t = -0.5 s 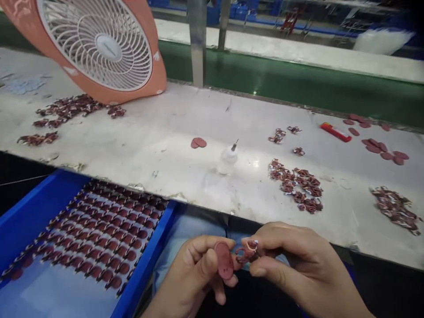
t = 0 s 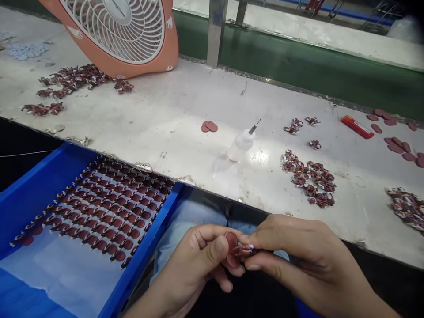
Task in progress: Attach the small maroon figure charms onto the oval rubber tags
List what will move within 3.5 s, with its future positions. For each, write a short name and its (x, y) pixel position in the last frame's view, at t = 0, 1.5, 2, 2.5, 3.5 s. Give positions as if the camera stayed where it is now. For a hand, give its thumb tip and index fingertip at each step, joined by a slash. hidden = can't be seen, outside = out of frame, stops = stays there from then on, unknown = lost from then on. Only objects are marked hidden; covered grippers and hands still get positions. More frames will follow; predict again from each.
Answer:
maroon oval rubber tag: (231, 249) (228, 264) (229, 258) (229, 248) (207, 249)
small maroon figure charm: (244, 250) hidden (238, 289) (237, 271) (214, 255)
left hand: (232, 235)/(246, 247) (235, 270)/(241, 260) (232, 256)/(242, 268) (230, 245)/(240, 248) (203, 232)/(217, 244)

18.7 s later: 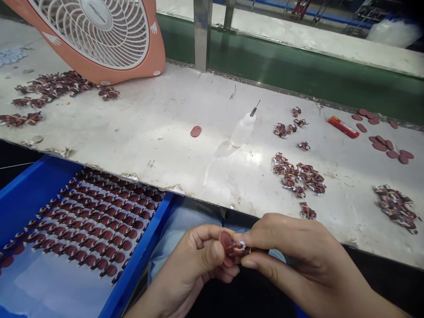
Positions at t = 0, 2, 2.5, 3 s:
maroon oval rubber tag: (227, 247) (218, 254) (218, 256) (208, 247)
small maroon figure charm: (238, 249) (229, 278) (229, 274) (214, 251)
left hand: (224, 241)/(231, 245) (216, 265)/(225, 247) (216, 264)/(225, 249) (195, 237)/(217, 242)

